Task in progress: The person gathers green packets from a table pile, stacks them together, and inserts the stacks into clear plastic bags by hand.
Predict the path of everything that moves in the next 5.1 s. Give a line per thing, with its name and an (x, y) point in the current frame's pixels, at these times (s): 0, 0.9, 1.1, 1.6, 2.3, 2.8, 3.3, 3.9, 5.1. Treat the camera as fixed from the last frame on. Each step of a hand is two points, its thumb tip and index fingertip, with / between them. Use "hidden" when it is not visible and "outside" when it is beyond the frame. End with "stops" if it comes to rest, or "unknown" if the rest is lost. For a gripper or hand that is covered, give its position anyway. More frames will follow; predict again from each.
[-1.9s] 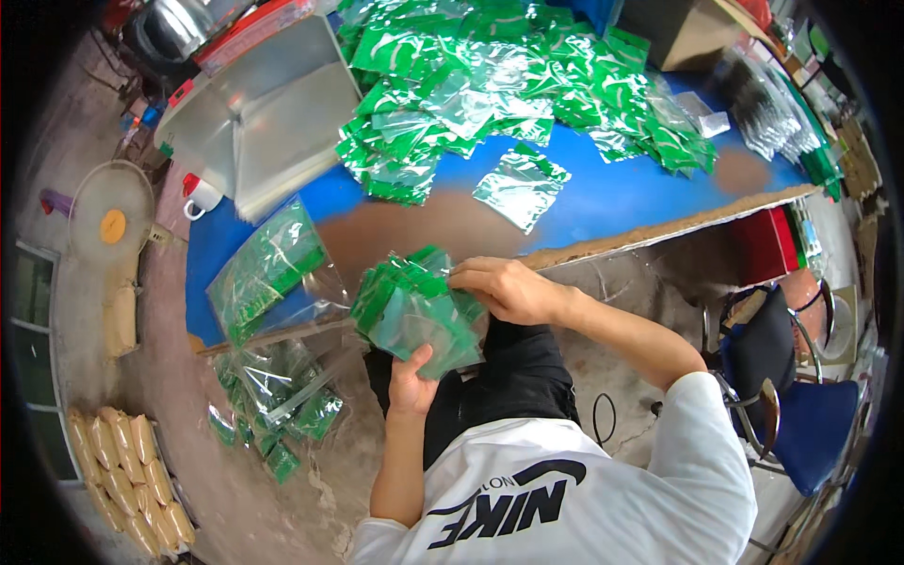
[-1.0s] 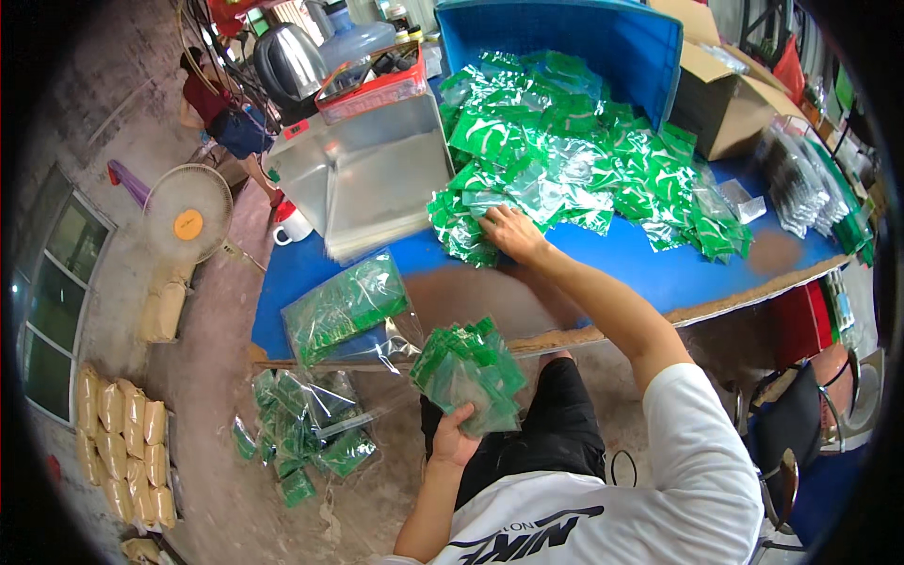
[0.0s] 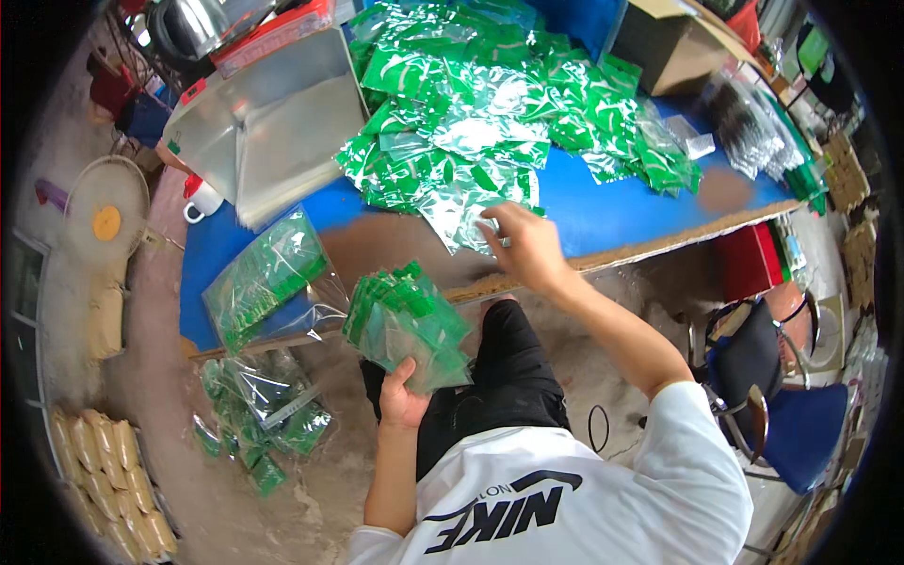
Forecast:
stack of green packets: (407, 325) (401, 322) (398, 322) (404, 320) (406, 322) (385, 356) (395, 301) (391, 291) (423, 232)
green foil packet: (460, 220) (414, 277) hidden hidden hidden hidden hidden hidden hidden
green foil packet: (506, 188) (506, 188) (493, 209) (421, 278) hidden hidden hidden hidden hidden
green foil packet: hidden hidden hidden (461, 176) (461, 176) (435, 276) (482, 231) (515, 193) (548, 171)
left hand: (409, 363)/(411, 333) (403, 361)/(397, 330) (399, 363)/(396, 332) (410, 363)/(405, 331) (402, 373)/(407, 333) (370, 405)/(376, 369) (392, 354)/(397, 302) (388, 339)/(390, 302) (442, 281)/(415, 223)
right hand: (484, 226)/(486, 216) (436, 261)/(444, 258) (456, 255)/(470, 231) (460, 314)/(449, 293) (456, 295)/(454, 301) (465, 302)/(447, 285) (522, 220)/(495, 228) (554, 186)/(531, 184) (444, 271)/(450, 196)

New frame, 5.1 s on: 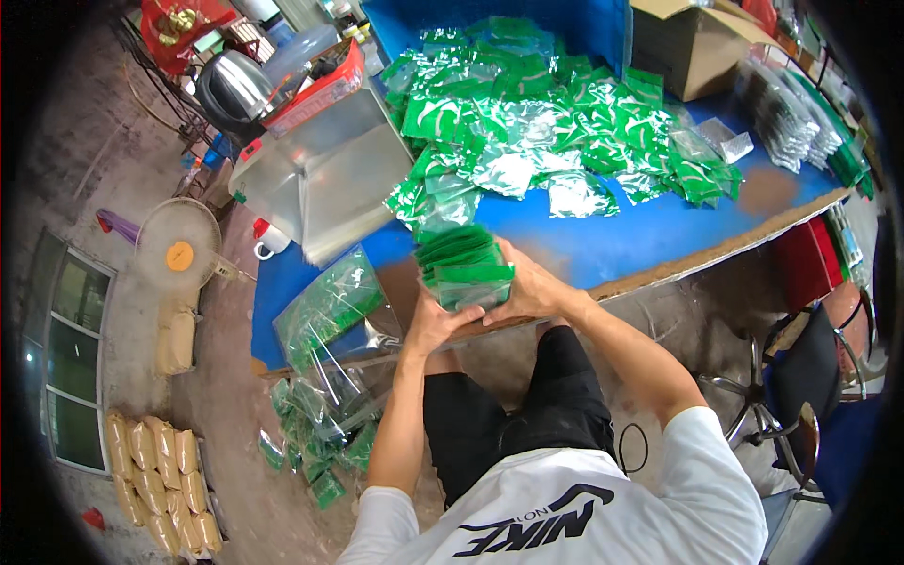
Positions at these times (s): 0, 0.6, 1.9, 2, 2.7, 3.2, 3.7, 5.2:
stack of green packets: (463, 268) (464, 271) (471, 318) (473, 332) (482, 366) (489, 258) (471, 292) (497, 216)
clear plastic bag holding green packets: (335, 314) (335, 314) (335, 314) (335, 314) (335, 314) (335, 314) (342, 319) (368, 312)
left hand: (483, 312)/(457, 260) (463, 284)/(445, 258) (477, 346)/(469, 302) (468, 374)/(471, 321) (451, 380)/(445, 345) (339, 405)/(334, 372) (343, 376)/(340, 363) (413, 330)/(413, 326)
right hand: (485, 303)/(483, 234) (488, 312)/(487, 238) (521, 316)/(501, 292) (517, 293)/(477, 353) (495, 395)/(502, 308) (498, 287)/(520, 223) (500, 294)/(490, 281) (505, 214)/(504, 205)

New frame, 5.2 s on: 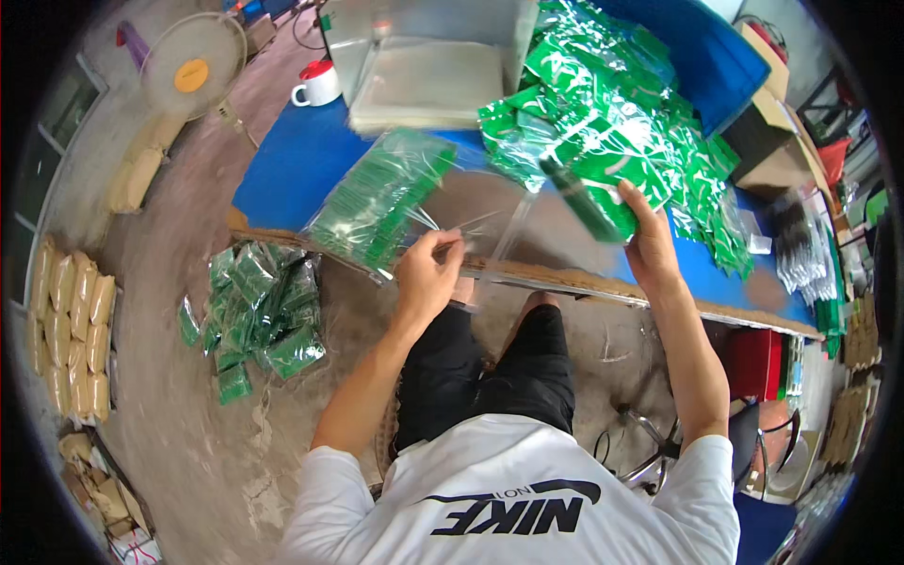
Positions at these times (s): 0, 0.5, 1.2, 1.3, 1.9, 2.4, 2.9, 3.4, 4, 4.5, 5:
stack of green packets: (607, 181) (481, 231) (415, 200) (419, 197) (405, 224) (411, 235) (414, 226) (411, 231) (409, 218) (410, 224) (412, 214)
clear plastic bag holding green packets: (403, 205) (412, 207) (414, 211) (425, 213) (424, 205) (429, 211) (441, 203) (430, 211) (435, 201) (447, 207) (452, 199)
left hand: (458, 243)/(457, 239) (460, 244)/(461, 235) (357, 181)/(351, 167) (365, 184)/(357, 167) (361, 197)/(355, 163) (398, 234)/(371, 173) (401, 228)/(376, 172) (411, 191)/(384, 156) (416, 184)/(404, 143) (453, 209)/(438, 171) (449, 203)/(439, 163)
right hand: (624, 184)/(612, 176) (490, 226)/(486, 216) (421, 166)/(467, 181) (428, 192)/(465, 175) (430, 188)/(440, 207) (439, 220)/(444, 220) (466, 228)/(481, 222) (453, 189)/(467, 200) (459, 200)/(466, 194) (537, 233)/(525, 228) (821, 408)/(758, 454)

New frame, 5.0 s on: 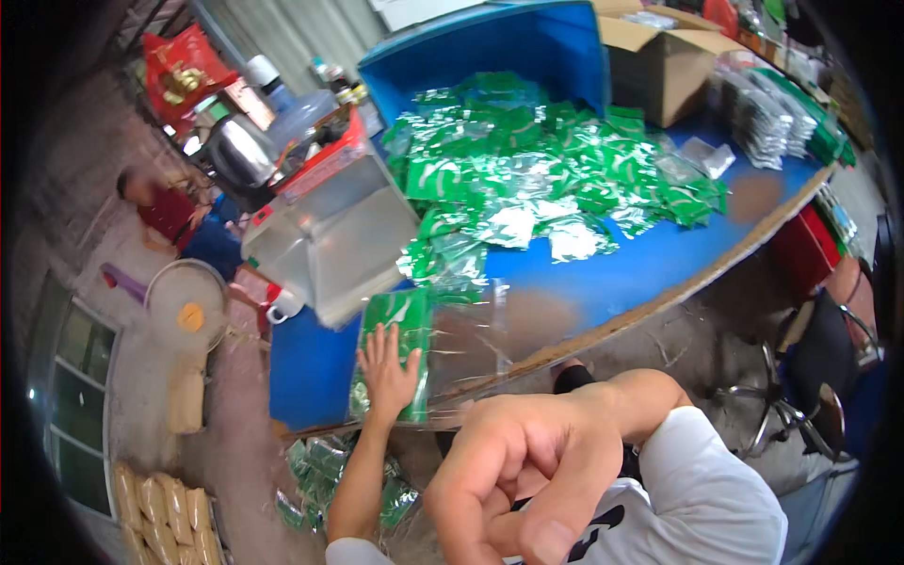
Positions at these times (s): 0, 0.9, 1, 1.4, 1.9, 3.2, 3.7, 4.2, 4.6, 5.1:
stack of green packets: (391, 379) (387, 380) (373, 393) (384, 392) stops
clear plastic bag holding green packets: (410, 353) (405, 360) (391, 374) (401, 373) stops
left hand: (415, 354)/(390, 327) (402, 362)/(378, 334) (388, 363)/(363, 337) unknown
right hand: outside (547, 437)/(522, 430) (447, 310)/(452, 324) (538, 277)/(542, 290) (542, 276)/(547, 288) (538, 278)/(546, 290) (540, 276)/(546, 289) (563, 257)/(564, 268) (546, 259)/(548, 266) (554, 258)/(558, 260)

